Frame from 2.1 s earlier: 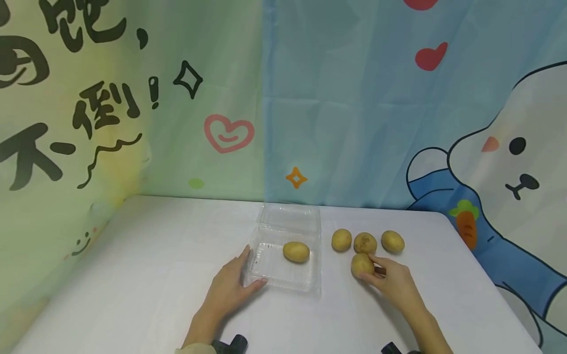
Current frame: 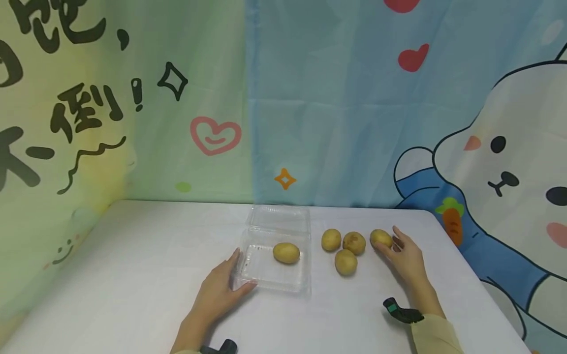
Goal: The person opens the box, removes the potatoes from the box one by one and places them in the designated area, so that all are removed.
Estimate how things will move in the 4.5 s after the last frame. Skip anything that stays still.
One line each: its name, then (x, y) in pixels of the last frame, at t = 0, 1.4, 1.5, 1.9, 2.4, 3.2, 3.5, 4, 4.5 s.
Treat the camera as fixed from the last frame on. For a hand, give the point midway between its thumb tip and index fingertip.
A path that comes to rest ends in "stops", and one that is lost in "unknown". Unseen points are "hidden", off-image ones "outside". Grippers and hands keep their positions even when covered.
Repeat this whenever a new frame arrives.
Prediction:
right hand: (388, 232) (380, 240) (381, 240) (384, 240) (385, 240) (390, 238) (392, 236) (390, 224) (342, 225)

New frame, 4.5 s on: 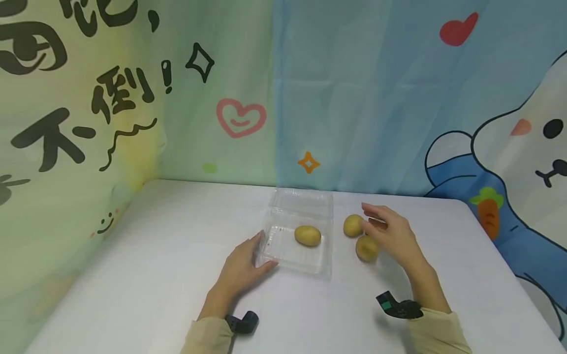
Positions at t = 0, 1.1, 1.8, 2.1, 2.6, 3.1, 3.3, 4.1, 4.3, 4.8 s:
oblong yellow potato: (307, 236) (307, 236) (307, 237) (304, 238) stops
right hand: (366, 212) (321, 222) (313, 237) (311, 236) (308, 239) (305, 240) stops

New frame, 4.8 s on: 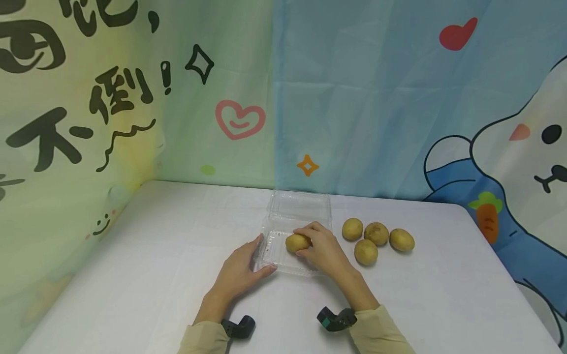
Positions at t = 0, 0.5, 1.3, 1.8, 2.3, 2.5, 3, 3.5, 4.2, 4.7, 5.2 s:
oblong yellow potato: (299, 243) (299, 241) (299, 240) (307, 234) (314, 231) (319, 230) (335, 226) (353, 221) (372, 220) (382, 227) (392, 233)
right hand: (302, 241) (303, 239) (303, 238) (311, 232) (319, 229) (323, 228) (340, 224) (356, 220) (375, 217) (386, 224) (397, 228)

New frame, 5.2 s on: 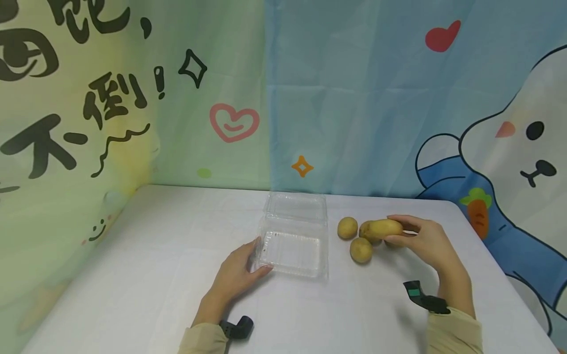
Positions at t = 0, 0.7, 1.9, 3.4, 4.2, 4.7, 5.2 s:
oblong yellow potato: (385, 230) (390, 241) (391, 261) (392, 258) (390, 254) stops
right hand: (390, 225) (392, 237) (396, 255) stops

